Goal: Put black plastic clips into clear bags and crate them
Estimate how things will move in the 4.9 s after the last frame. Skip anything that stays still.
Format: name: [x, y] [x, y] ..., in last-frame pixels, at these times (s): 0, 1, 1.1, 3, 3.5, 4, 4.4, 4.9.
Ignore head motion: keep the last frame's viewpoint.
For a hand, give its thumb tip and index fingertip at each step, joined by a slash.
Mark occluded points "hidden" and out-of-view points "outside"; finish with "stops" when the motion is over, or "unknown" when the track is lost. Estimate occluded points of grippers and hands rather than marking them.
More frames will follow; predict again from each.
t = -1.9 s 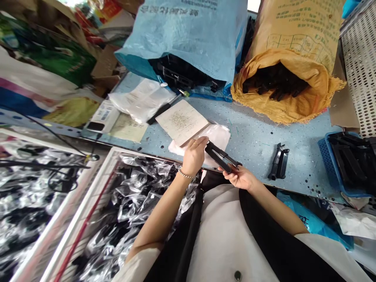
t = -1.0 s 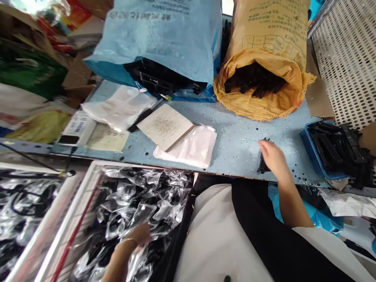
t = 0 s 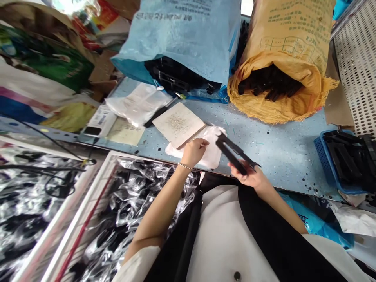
black plastic clip: [235, 155] [225, 163] [229, 162] hidden hidden hidden hidden hidden
left hand: [203, 148]/[207, 146] [205, 153]/[215, 140] [210, 158]/[221, 146] unknown
right hand: [236, 161]/[230, 163] [230, 169]/[227, 170] [229, 167]/[226, 169] unknown

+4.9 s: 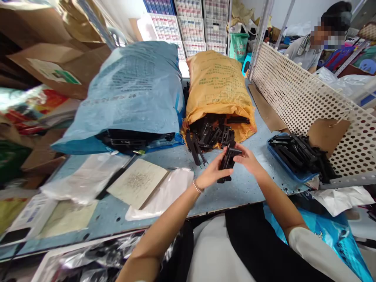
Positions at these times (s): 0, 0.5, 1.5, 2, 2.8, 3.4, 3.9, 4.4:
black plastic clip: [226, 163] [217, 187] [213, 178] [224, 183] hidden hidden hidden hidden
black plastic clip: hidden hidden [226, 143] [232, 139] [221, 167] [219, 170] [220, 171] [216, 174]
left hand: [232, 169]/[230, 153] [222, 190]/[223, 185] [224, 197]/[210, 176] [225, 181]/[220, 173] [226, 177]/[215, 157] [225, 180]/[212, 159] [225, 182]/[214, 161] [220, 180]/[211, 160]
right hand: [231, 158]/[228, 144] [227, 179]/[229, 178] [214, 198]/[220, 207] [234, 145]/[234, 145] [227, 158]/[230, 171] [224, 159]/[226, 173] [224, 161]/[228, 174] [221, 161]/[224, 172]

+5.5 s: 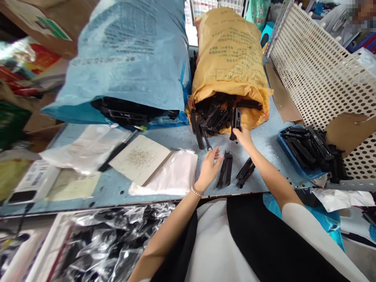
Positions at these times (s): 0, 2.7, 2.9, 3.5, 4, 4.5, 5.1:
black plastic clip: [236, 124] [221, 158] [216, 169] [224, 174] hidden hidden hidden
black plastic clip: hidden [198, 129] [198, 129] [195, 129] [222, 157] [215, 156] [204, 162]
left hand: [223, 155]/[220, 145] [222, 167]/[210, 151] [217, 160]/[214, 154] [204, 138]/[199, 129] [222, 170]/[222, 151] [217, 157]/[220, 148] [205, 164]/[206, 155]
right hand: [231, 130]/[232, 133] [230, 182]/[231, 193] [254, 163]/[255, 163] [243, 157]/[241, 156] [233, 152]/[237, 156] [227, 168]/[228, 168] [216, 168]/[220, 173]

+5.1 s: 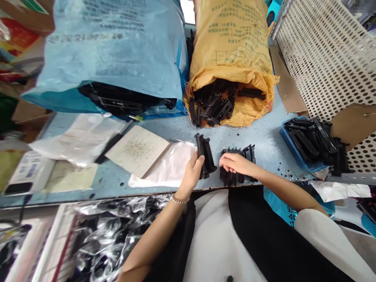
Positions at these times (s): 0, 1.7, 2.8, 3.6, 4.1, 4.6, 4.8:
black plastic clip: [251, 168] [251, 168] [251, 168] [251, 168] [251, 161] [257, 158] [257, 158]
black plastic clip: [205, 155] [217, 154] hidden hidden [222, 159] stops
black plastic clip: hidden hidden [219, 153] [211, 153] [205, 154] [201, 155] [201, 156]
left hand: [206, 157]/[207, 148] [220, 149]/[220, 136] [221, 162]/[219, 141] [212, 154]/[205, 136] unknown

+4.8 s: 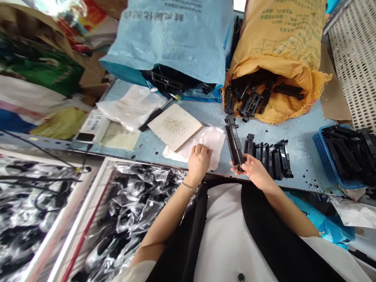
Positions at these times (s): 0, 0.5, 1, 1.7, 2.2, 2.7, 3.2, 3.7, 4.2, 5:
black plastic clip: [250, 147] [250, 147] [250, 147] [250, 147] [250, 147] [250, 147] [247, 152] [242, 152] [218, 160] [225, 149]
black plastic clip: [234, 143] [222, 150] [215, 160] [212, 164] [220, 153] [161, 214] hidden hidden hidden hidden
clear plastic bag: [209, 146] [205, 149] [203, 147] [203, 148] [214, 144] [165, 217] hidden hidden hidden hidden
clear plastic bag: hidden hidden hidden hidden hidden hidden [205, 148] [209, 148] [205, 150] [222, 147]
left hand: [212, 151]/[210, 152] [205, 147]/[201, 147] [201, 147]/[193, 144] [197, 151]/[205, 143] [204, 171]/[216, 159] [179, 207]/[180, 201] unknown
right hand: [240, 165]/[237, 159] [231, 167]/[223, 170] [228, 168]/[221, 175] [223, 169]/[217, 176] [228, 162]/[222, 167] [243, 156]/[234, 150] [245, 159]/[251, 156] [245, 161]/[245, 161] [224, 165]/[225, 167] [232, 159]/[234, 153]

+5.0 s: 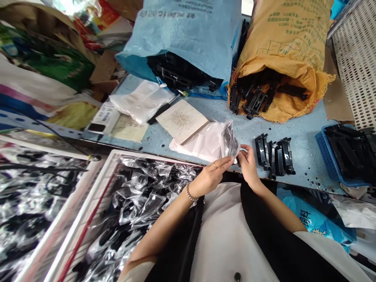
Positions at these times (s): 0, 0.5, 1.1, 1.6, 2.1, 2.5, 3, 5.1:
black plastic clip: [278, 159] [278, 159] [278, 159] [278, 159] [278, 159] [278, 159] [278, 159] [264, 156]
black plastic clip: [263, 152] [263, 152] [239, 149] [243, 143] [237, 141] [225, 148] [224, 136] hidden
black plastic clip: [231, 142] [155, 211] hidden hidden hidden hidden hidden hidden
clear plastic bag: [228, 140] [161, 210] hidden hidden hidden hidden hidden hidden
clear plastic bag: hidden hidden [211, 143] [214, 142] [213, 143] [212, 141] [220, 137] hidden
left hand: [224, 171]/[237, 160] [146, 208]/[151, 207] [193, 179]/[192, 186] [213, 142]/[209, 144] [214, 145]/[208, 141] [198, 142]/[207, 136] [221, 164]/[235, 149] [194, 173]/[192, 183]
right hand: [236, 152]/[238, 148] [236, 158]/[231, 155] [248, 158]/[242, 162] [248, 153]/[245, 153] [241, 153]/[240, 152] [230, 158]/[226, 159] [226, 152]/[227, 153] [266, 170]/[272, 160]

